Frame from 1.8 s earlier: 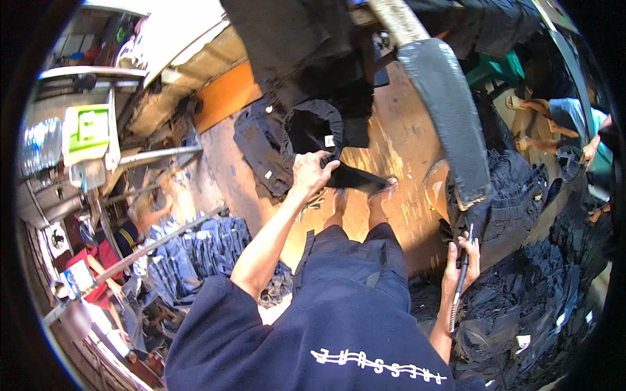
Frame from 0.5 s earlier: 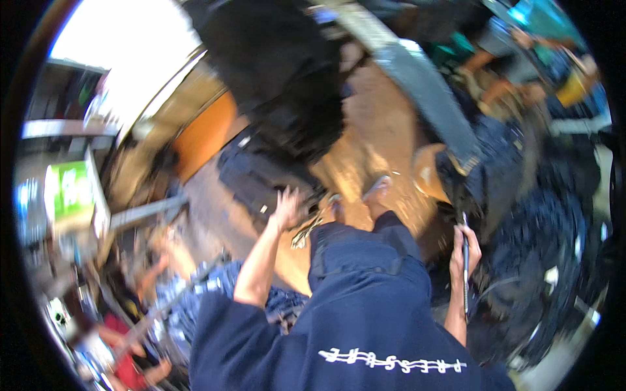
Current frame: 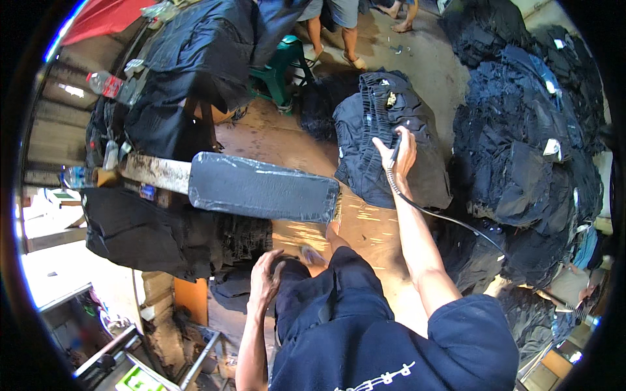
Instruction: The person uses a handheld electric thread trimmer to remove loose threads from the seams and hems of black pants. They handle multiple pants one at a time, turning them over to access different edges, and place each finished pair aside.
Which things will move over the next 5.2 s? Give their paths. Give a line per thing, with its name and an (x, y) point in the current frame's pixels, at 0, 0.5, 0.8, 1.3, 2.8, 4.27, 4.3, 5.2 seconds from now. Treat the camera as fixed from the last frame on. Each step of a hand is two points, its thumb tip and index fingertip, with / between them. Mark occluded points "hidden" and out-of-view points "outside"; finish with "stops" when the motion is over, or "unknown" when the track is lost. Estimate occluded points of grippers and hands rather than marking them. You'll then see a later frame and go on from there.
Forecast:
handheld electric thread trimmer: (395, 154) (402, 216) (359, 248) (239, 228) (243, 197) (241, 199) (241, 198) (243, 193)
black pants with white logo: (391, 137) (408, 164) (395, 190) (299, 184) (280, 172) stops
left hand: (285, 264)/(283, 251) (376, 165)/(391, 130) (331, 174)/(353, 167) (205, 167)/(202, 145) (227, 198)/(205, 174) stops
right hand: (381, 141)/(399, 130) (394, 204)/(401, 193) (352, 230)/(360, 222) (223, 222)/(226, 208) (235, 195)/(230, 185) (238, 196)/(229, 186) (238, 195)/(229, 185) (238, 192)/(232, 181)

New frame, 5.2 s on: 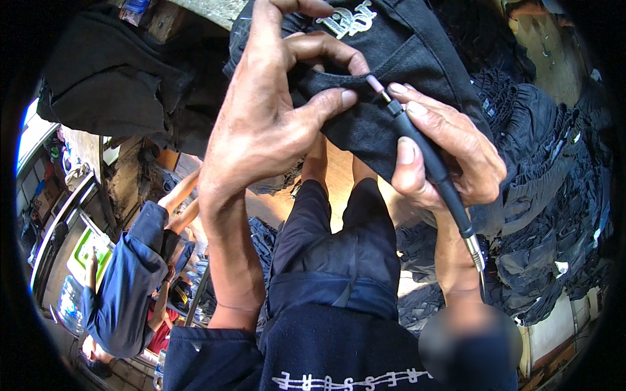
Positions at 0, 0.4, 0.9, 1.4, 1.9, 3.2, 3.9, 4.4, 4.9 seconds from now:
handheld electric thread trimmer: (430, 159) (436, 157) (443, 154) (448, 151) (451, 149) (485, 162) (440, 131) (430, 107) (436, 116)
black pants with white logo: (406, 68) (407, 70) (406, 72) (404, 77) (394, 82) (413, 101) (354, 71) (345, 70) (346, 71)
left hand: (356, 97)/(322, 11) (354, 98)/(319, 13) (354, 100)/(318, 14) (343, 100)/(318, 16) (333, 104)/(334, 24) (356, 100)/(312, 58) (373, 8)/outside (366, 3)/outside (366, 2)/outside
right hand: (408, 132)/(417, 98) (416, 128)/(425, 98) (419, 124)/(430, 94) (423, 117)/(435, 93) (427, 111)/(439, 88) (448, 123)/(488, 113) (406, 92)/(419, 59) (396, 72)/(398, 45) (407, 85)/(405, 54)

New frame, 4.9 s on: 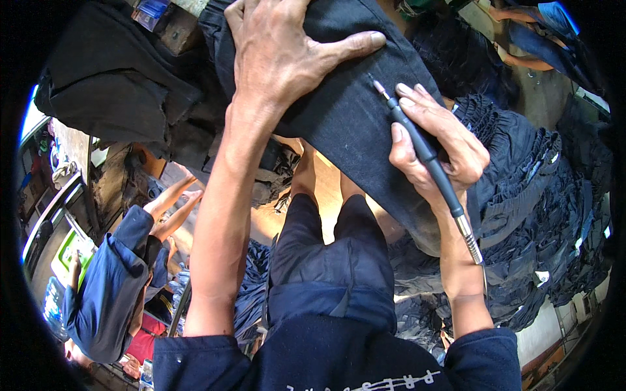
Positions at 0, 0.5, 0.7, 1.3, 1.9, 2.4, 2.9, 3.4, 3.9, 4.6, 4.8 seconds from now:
handheld electric thread trimmer: (425, 152) (438, 159) (436, 158) (448, 152) (477, 210) (472, 150) (481, 177) (436, 240) (428, 242) (435, 239) (438, 237)
black pants with white logo: (352, 108) (355, 109) (355, 110) (358, 112) (385, 113) (374, 117) (381, 132) (396, 146) (398, 151) stops
right hand: (403, 124)/(405, 98) (413, 127)/(417, 104) (411, 127)/(416, 105) (435, 116)/(442, 93) (452, 175)/(477, 165) (433, 121)/(460, 104) (455, 140)/(472, 125) (423, 223)/(430, 209) (416, 226)/(419, 215) (425, 222)/(428, 208) (428, 219)/(432, 206)

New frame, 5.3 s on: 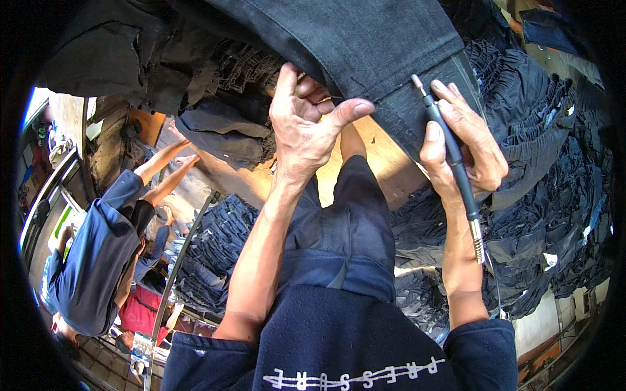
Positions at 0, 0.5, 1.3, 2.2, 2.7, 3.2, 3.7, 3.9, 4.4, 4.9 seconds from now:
handheld electric thread trimmer: (450, 147) (436, 155) (460, 141) (442, 156) (453, 147) (464, 143) (468, 140) (463, 142) (452, 149) (441, 154)
black pants with white logo: (377, 44) (376, 46) (377, 46) (374, 46) (370, 46) (361, 42) (363, 44) (366, 44) (370, 47) (371, 47)
left hand: (370, 107)/(324, 55) (369, 106)/(326, 67) (345, 92)/(334, 97) (348, 95)/(342, 84) (342, 97)/(339, 83) (346, 97)/(339, 82) stops
right hand: (435, 121)/(443, 100) (422, 131)/(425, 108) (440, 119)/(448, 98) (429, 132)/(432, 110) (438, 124)/(446, 104) (449, 115)/(461, 96) (454, 113)/(465, 93) (449, 117)/(459, 96) (440, 126)/(445, 103) (425, 133)/(428, 111)

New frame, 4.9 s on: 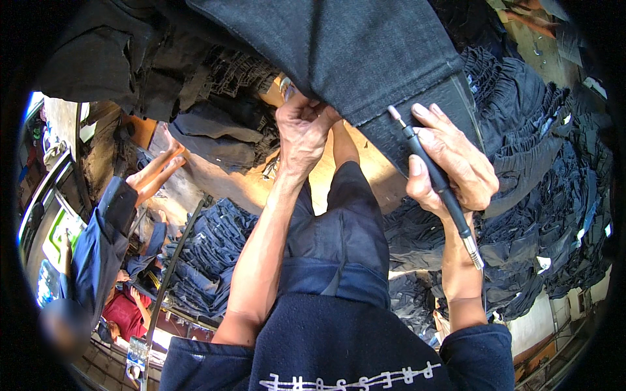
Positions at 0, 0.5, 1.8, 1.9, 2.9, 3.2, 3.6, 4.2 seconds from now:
handheld electric thread trimmer: (433, 173) (435, 171) (490, 121) (456, 87) (492, 243) (560, 262) (529, 184) (449, 139)
black pants with white logo: (364, 57) (364, 55) (317, 3) outside (379, 70) (511, 189) (386, 35) outside
left hand: (341, 109)/(332, 93) (340, 109)/(332, 92) (265, 88)/(251, 63) (235, 49)/(215, 42) outside (441, 104)/(418, 83) outside (273, 43)/(223, 11)
right hand: (417, 151)/(421, 129) (423, 150)/(425, 126) (463, 65)/(477, 58) (431, 41)/(457, 31) (501, 230)/(512, 227) (578, 253)/(581, 250) (501, 150)/(529, 141) (417, 94)/(416, 67)

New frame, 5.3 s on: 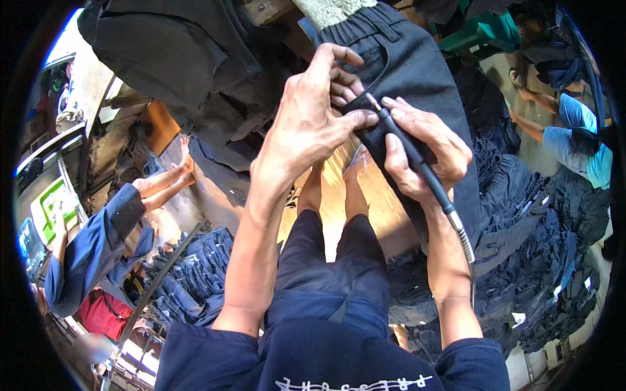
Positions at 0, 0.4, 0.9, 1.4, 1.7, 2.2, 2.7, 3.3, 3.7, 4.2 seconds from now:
handheld electric thread trimmer: (416, 158) (408, 150) (413, 148) (416, 144) (418, 140) (420, 135) (425, 132) (428, 129) (426, 129) (463, 174)
black pants with white logo: (411, 83) (406, 76) (410, 77) (412, 77) (415, 76) (412, 74) (411, 71) (406, 69) (408, 74) (406, 91)
left hand: (369, 118)/(356, 66) (362, 111)/(358, 60) (369, 113)/(353, 57) (371, 116)/(349, 56) (372, 116)/(346, 56) (373, 117)/(345, 57) (374, 118)/(343, 57) (377, 118)/(345, 58) (378, 117)/(345, 58) (402, 140)/(364, 64)
right hand: (393, 134)/(396, 109) (385, 132)/(389, 107) (393, 129)/(394, 105) (398, 125)/(402, 102) (401, 121)/(407, 99) (404, 118)/(409, 94) (405, 114)/(414, 92) (406, 110)/(416, 90) (407, 110)/(417, 86) (456, 159)/(458, 136)

